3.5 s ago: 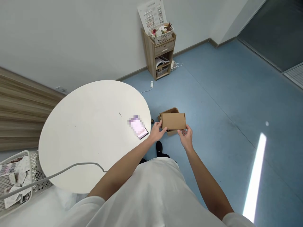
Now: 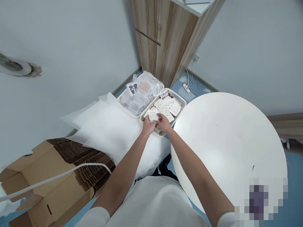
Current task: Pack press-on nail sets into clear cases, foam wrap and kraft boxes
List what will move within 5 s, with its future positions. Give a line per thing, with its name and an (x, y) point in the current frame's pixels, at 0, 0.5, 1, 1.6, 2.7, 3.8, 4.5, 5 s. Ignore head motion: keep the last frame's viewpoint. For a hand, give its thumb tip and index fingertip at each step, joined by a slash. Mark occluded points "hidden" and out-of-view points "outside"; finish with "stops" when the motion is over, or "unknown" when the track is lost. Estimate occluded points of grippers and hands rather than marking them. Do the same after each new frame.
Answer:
white card of pink press-on nails: (153, 115) (158, 115) (193, 154) (234, 203) (230, 203) (186, 144) (184, 142) (184, 134)
left hand: (156, 123)/(152, 114) (158, 124)/(154, 115) (190, 159)/(191, 152) (237, 214)/(229, 209) (230, 210)/(226, 193) (183, 150)/(184, 140) (180, 147)/(179, 137) (178, 142)/(180, 132)
right hand: (156, 122)/(158, 114) (163, 123)/(164, 115) (202, 161)/(198, 153) (249, 215)/(238, 200) (236, 220)/(239, 201) (190, 154)/(192, 142) (185, 152)/(189, 143) (184, 148)/(188, 137)

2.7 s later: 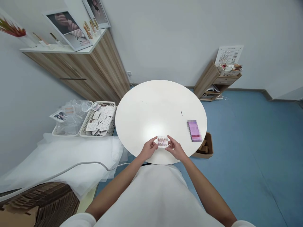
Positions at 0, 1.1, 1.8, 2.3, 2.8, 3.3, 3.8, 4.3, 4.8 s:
white card of pink press-on nails: (163, 142) (128, 129) (127, 129) (125, 124) stops
left hand: (158, 145)/(158, 138) (126, 134)/(124, 127) (123, 134)/(122, 128) (121, 132)/(121, 124) (120, 131)/(120, 123) (120, 135)/(119, 128) (121, 150)/(120, 144) (102, 173)/(101, 167) (69, 170)/(66, 166)
right hand: (167, 148)/(167, 136) (132, 133)/(131, 125) (129, 135)/(132, 127) (126, 132)/(128, 124) (125, 131)/(128, 123) (124, 134)/(128, 126) (137, 147)/(137, 143) (123, 158)/(123, 155) (82, 158)/(85, 149)

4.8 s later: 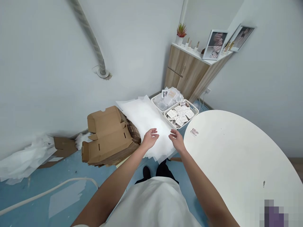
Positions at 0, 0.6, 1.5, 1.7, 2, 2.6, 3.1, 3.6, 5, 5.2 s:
clear hinged plastic case: hidden hidden (169, 102) (174, 109) (178, 136) (206, 195) (236, 205) (240, 197) (243, 199) (248, 202)
left hand: (159, 134)/(157, 129) (166, 106)/(164, 101) (168, 106)/(167, 99) (171, 113)/(171, 105) (174, 137)/(174, 129) (203, 196)/(201, 182) (233, 205)/(225, 183) (238, 191)/(229, 181) (242, 199)/(237, 186) (239, 211)/(242, 184)
right hand: (170, 135)/(171, 130) (168, 106)/(171, 101) (171, 107)/(174, 101) (176, 114)/(179, 109) (182, 144)/(186, 136) (211, 214)/(217, 199) (253, 215)/(245, 205) (251, 207)/(247, 205) (243, 215)/(248, 204) (251, 220)/(256, 209)

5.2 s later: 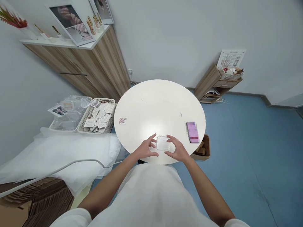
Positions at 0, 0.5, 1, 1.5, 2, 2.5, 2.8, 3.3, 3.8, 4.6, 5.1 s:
clear hinged plastic case: (162, 143) (164, 144) (167, 144) (168, 145) (171, 145) (172, 143) (171, 141) (171, 141) (170, 139) (163, 136) (163, 135)
left hand: (159, 155)/(157, 134) (162, 154)/(161, 136) (166, 154)/(164, 136) (168, 155)/(165, 138) (172, 156)/(168, 139) (169, 150)/(167, 143) (169, 150)/(166, 144) (169, 151)/(166, 145) (168, 148)/(164, 140) (159, 142)/(159, 137) (158, 145)/(157, 138)
right hand: (167, 153)/(167, 143) (169, 154)/(168, 143) (172, 154)/(171, 143) (175, 155)/(173, 144) (177, 155)/(176, 144) (178, 153)/(177, 142) (179, 135)/(175, 136) (177, 132)/(173, 137) (179, 144)/(177, 138) (168, 140)/(167, 136) (169, 143)/(169, 137)

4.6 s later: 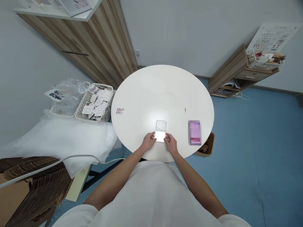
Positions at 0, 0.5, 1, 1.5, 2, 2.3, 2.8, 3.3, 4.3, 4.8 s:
white card of pink press-on nails: (120, 111) (120, 111) (120, 111) (120, 111) (119, 112) (121, 112) (121, 112) (122, 114) (160, 137) (160, 136)
left hand: (156, 139)/(157, 133) (154, 142)/(155, 134) (152, 146)/(154, 136) (132, 137)/(134, 132) (116, 117)/(116, 109) (117, 115)/(119, 107) (117, 115)/(119, 107) (119, 119)/(119, 109) (157, 142)/(158, 132) (156, 141)/(158, 132)
right hand: (165, 139)/(166, 134) (166, 142)/(167, 134) (166, 146)/(167, 138) (160, 141)/(161, 136) (125, 119)/(127, 114) (124, 116)/(127, 109) (124, 116)/(126, 108) (125, 119)/(127, 109) (163, 142)/(164, 132) (163, 142)/(164, 132)

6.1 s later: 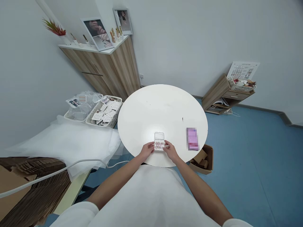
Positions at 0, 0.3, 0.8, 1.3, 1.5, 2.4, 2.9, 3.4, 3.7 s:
white card of pink press-on nails: (159, 146) (163, 148) (167, 152) (169, 151) (169, 150) (167, 148) (170, 147) (167, 145) (162, 144)
clear hinged plastic case: (159, 143) (163, 145) (167, 148) (169, 146) (170, 145) (167, 148) (170, 147) (167, 145) (162, 143)
left hand: (156, 146)/(156, 143) (158, 150)/(158, 146) (162, 153)/(162, 148) (163, 152)/(163, 146) (163, 151)/(163, 146) (160, 148)/(161, 144) (165, 152)/(163, 142) (161, 149)/(159, 138) (156, 147)/(156, 139)
right hand: (164, 148)/(164, 141) (167, 151)/(168, 143) (176, 146)/(174, 142) (176, 144)/(175, 139) (176, 143)/(175, 139) (175, 152)/(174, 146) (176, 152)/(177, 147) (172, 156)/(174, 143) (166, 152)/(166, 142)

